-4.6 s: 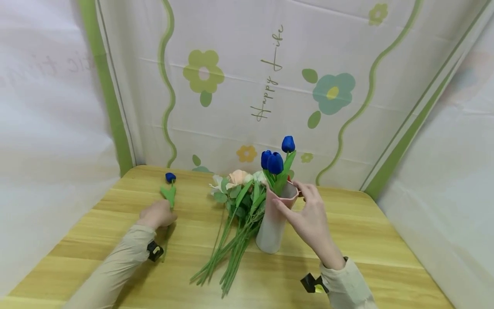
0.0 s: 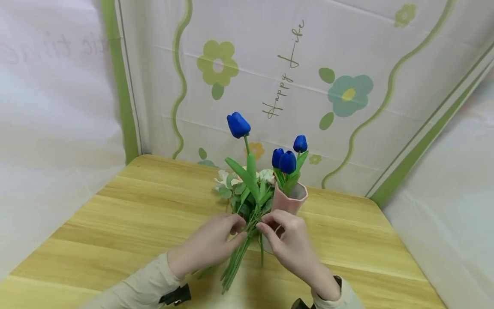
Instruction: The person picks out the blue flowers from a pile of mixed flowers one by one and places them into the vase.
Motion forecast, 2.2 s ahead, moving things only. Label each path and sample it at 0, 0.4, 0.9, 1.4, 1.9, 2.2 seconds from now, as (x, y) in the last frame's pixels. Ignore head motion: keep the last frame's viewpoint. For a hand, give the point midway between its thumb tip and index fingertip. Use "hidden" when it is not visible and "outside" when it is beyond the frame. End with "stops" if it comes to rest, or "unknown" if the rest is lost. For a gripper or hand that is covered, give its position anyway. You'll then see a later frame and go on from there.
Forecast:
blue tulip with green stem and leaves: (253, 186) (249, 176) (239, 163) (237, 152) (242, 163) (253, 167)
right hand: (258, 228) (267, 214) (271, 191) (270, 177) (274, 186) (282, 191)

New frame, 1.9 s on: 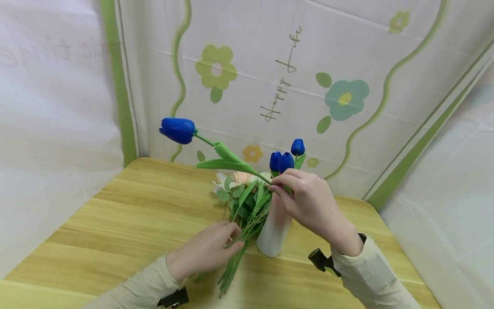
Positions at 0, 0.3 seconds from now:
blue tulip with green stem and leaves: (240, 166) (251, 169)

